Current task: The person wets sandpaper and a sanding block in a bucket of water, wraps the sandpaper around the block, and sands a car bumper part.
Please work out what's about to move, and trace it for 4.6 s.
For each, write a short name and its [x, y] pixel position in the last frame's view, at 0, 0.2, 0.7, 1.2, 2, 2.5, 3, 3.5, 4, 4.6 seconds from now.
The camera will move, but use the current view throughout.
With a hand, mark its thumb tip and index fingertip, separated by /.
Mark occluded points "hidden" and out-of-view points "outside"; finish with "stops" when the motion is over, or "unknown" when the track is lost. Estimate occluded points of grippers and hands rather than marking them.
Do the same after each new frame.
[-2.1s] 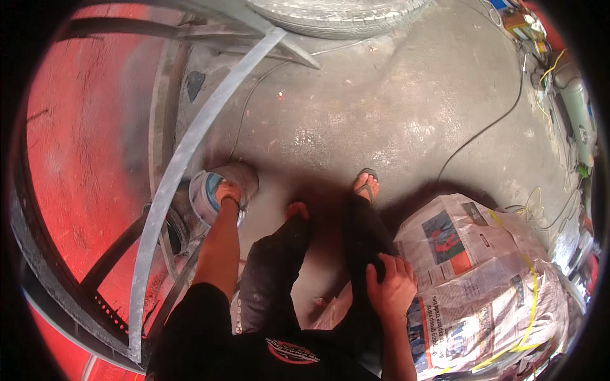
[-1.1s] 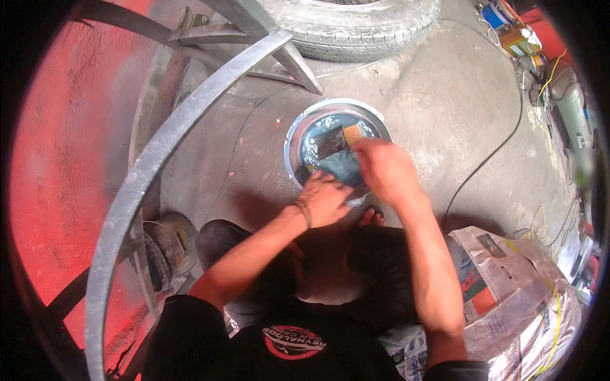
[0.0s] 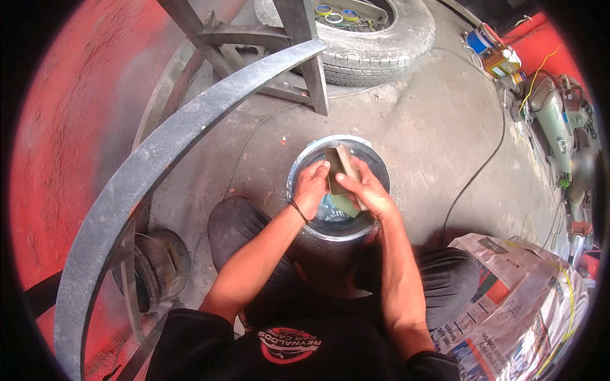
dark sandpaper sheet: [335, 170] [333, 171] [331, 166] [330, 162] [325, 154] [343, 159] [363, 154] [334, 144] [330, 141] [332, 166]
green sanding block: [346, 205] [346, 205] [347, 206] [347, 206] [370, 160] [367, 145] [380, 157] [352, 143] [354, 156] [339, 156]
left hand: [327, 163]/[336, 163] [323, 162]/[328, 167] [319, 182]/[318, 177] [328, 165]/[325, 171] [316, 141]/[328, 146] [342, 145]/[354, 137] [361, 188]/[349, 126] [316, 137]/[333, 119] [302, 130]/[327, 118] [325, 144]/[349, 142]
right hand: [338, 174]/[346, 163] [349, 170]/[343, 169] [341, 198]/[344, 182] [337, 200]/[349, 176] [387, 137]/[357, 144] [374, 141]/[366, 131] [403, 142]/[373, 136] [350, 152]/[365, 124] [363, 150]/[362, 136] [363, 171]/[342, 137]

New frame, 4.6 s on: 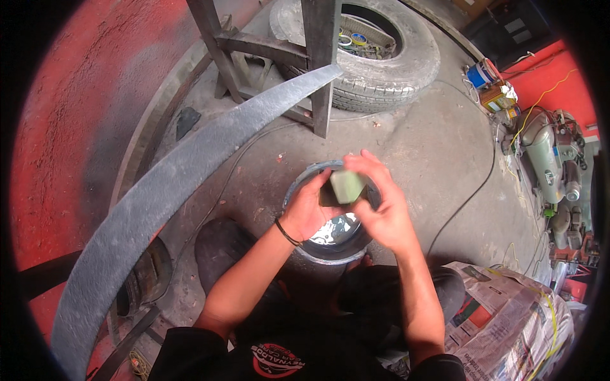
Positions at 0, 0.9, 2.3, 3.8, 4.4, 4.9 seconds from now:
dark sandpaper sheet: [330, 190] [336, 179] [332, 186] hidden hidden hidden
green sanding block: [346, 186] [354, 178] [336, 194] hidden hidden hidden
left hand: [326, 169]/[349, 169] [324, 165]/[346, 152] [329, 181]/[334, 160] [583, 139]/[565, 97] unknown
right hand: [363, 200]/[347, 166] [345, 192]/[368, 170] [340, 190]/[349, 178] [421, 166]/[421, 157] unknown

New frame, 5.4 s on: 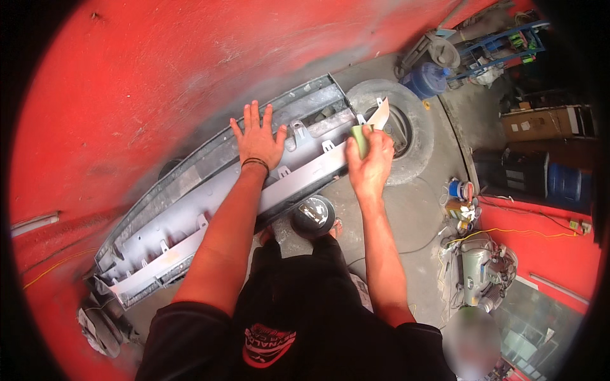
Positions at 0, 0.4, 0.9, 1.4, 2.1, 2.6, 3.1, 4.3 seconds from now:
dark sandpaper sheet: [356, 134] [363, 131] [349, 155] [359, 136] [386, 94] [371, 120] [385, 95] [364, 124]
green sanding block: [360, 140] [370, 138] [353, 163] [365, 144] [391, 97] [377, 124] [387, 105] [371, 129]
left hand: [283, 127]/[267, 106] [285, 128]/[271, 108] [276, 128]/[262, 110] [267, 131]/[253, 112] [277, 131]/[263, 112] [273, 134]/[258, 115] [254, 137]/[249, 114] [266, 134]/[255, 115]
right hand: [351, 141]/[365, 127] [361, 138]/[377, 131] [344, 161]/[363, 154] [358, 144]/[370, 135] [385, 96]/[395, 95] [368, 123]/[383, 118] [390, 89]/[385, 88] [367, 132]/[370, 112]

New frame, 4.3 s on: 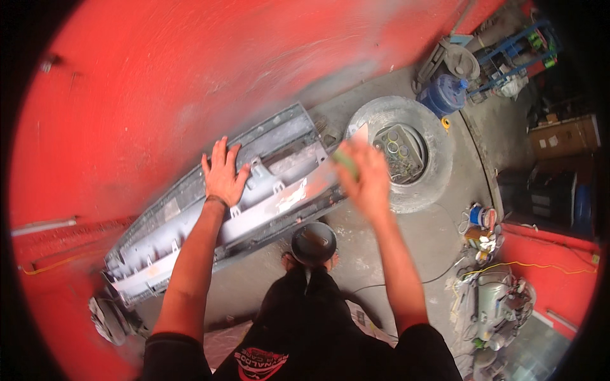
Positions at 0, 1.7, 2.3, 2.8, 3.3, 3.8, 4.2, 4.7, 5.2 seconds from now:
dark sandpaper sheet: [338, 158] [298, 205] [350, 161] [351, 146] [326, 169] [342, 150] [354, 138] [363, 130] [331, 166]
green sanding block: [346, 164] [306, 212] [359, 167] [357, 153] [334, 174] [349, 154] [360, 142] [370, 133] [340, 171]
left hand: [246, 166]/[236, 146] [257, 158]/[244, 140] [258, 157]/[247, 134] [253, 161]/[236, 132] [244, 165]/[229, 136] [248, 165]/[232, 137] [250, 165]/[232, 136] unknown
right hand: [341, 168]/[345, 145] [306, 204]/[321, 187] [343, 173]/[361, 160] [344, 160]/[357, 141] [334, 174]/[340, 152] [350, 154]/[358, 136] [358, 141]/[366, 122] [364, 139]/[370, 120] [342, 165]/[349, 144]

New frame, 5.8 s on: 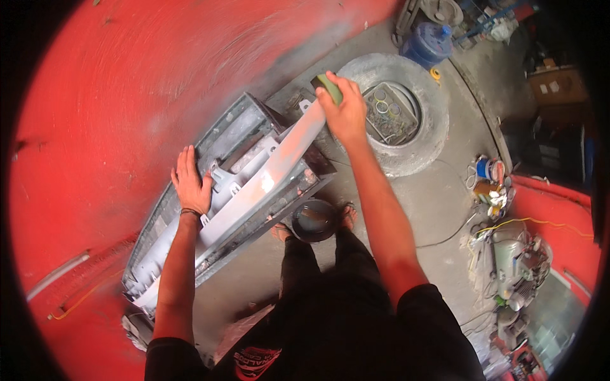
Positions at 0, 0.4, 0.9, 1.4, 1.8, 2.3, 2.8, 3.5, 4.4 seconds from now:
dark sandpaper sheet: [320, 85] [324, 88] [316, 120] [307, 111] [314, 86] [298, 123] [300, 128] [274, 158] [297, 149]
green sanding block: [330, 90] [327, 90] [318, 139] [316, 116] [322, 87] [308, 124] [309, 130] [282, 161] [307, 155]
left hand: [205, 175]/[189, 148] [198, 180]/[182, 153] [195, 185]/[178, 157] [204, 179]/[185, 150] [210, 175]/[190, 148] [212, 175]/[191, 148] [219, 166]/[196, 143] [224, 160]/[202, 137] [222, 158]/[199, 136]
right hand: [318, 101]/[326, 82] [314, 100]/[322, 85] [318, 118]/[318, 103] [312, 118]/[318, 94] [322, 93]/[320, 73] [309, 123]/[306, 99] [304, 138]/[304, 114] [270, 176]/[276, 154] [291, 160]/[314, 142]

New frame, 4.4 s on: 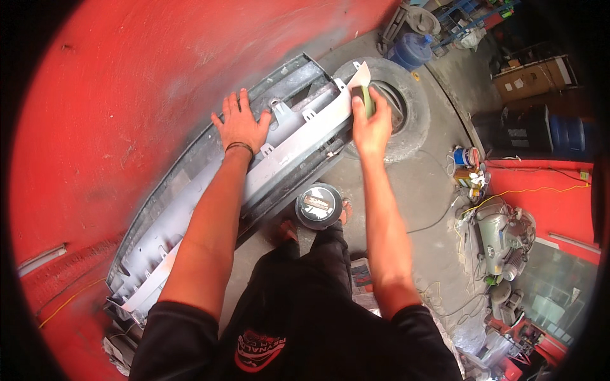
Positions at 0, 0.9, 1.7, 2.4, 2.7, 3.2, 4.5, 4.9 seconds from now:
dark sandpaper sheet: [357, 95] [336, 118] [349, 112] [355, 82] [359, 72] [360, 80] [363, 76] [364, 69]
green sanding block: [366, 101] [345, 124] [357, 114] [362, 82] [368, 71] [368, 78] [372, 77] [371, 71]
left hand: [264, 113]/[240, 91] [259, 115]/[235, 94] [251, 124]/[233, 96] [257, 121]/[237, 95] stops
right hand: [355, 102]/[369, 93] [334, 121]/[354, 114] [349, 110]/[357, 92] [348, 87]/[357, 77] [356, 75]/[365, 67] [360, 85]/[364, 71] [361, 86]/[361, 71] [361, 75]/[369, 67]

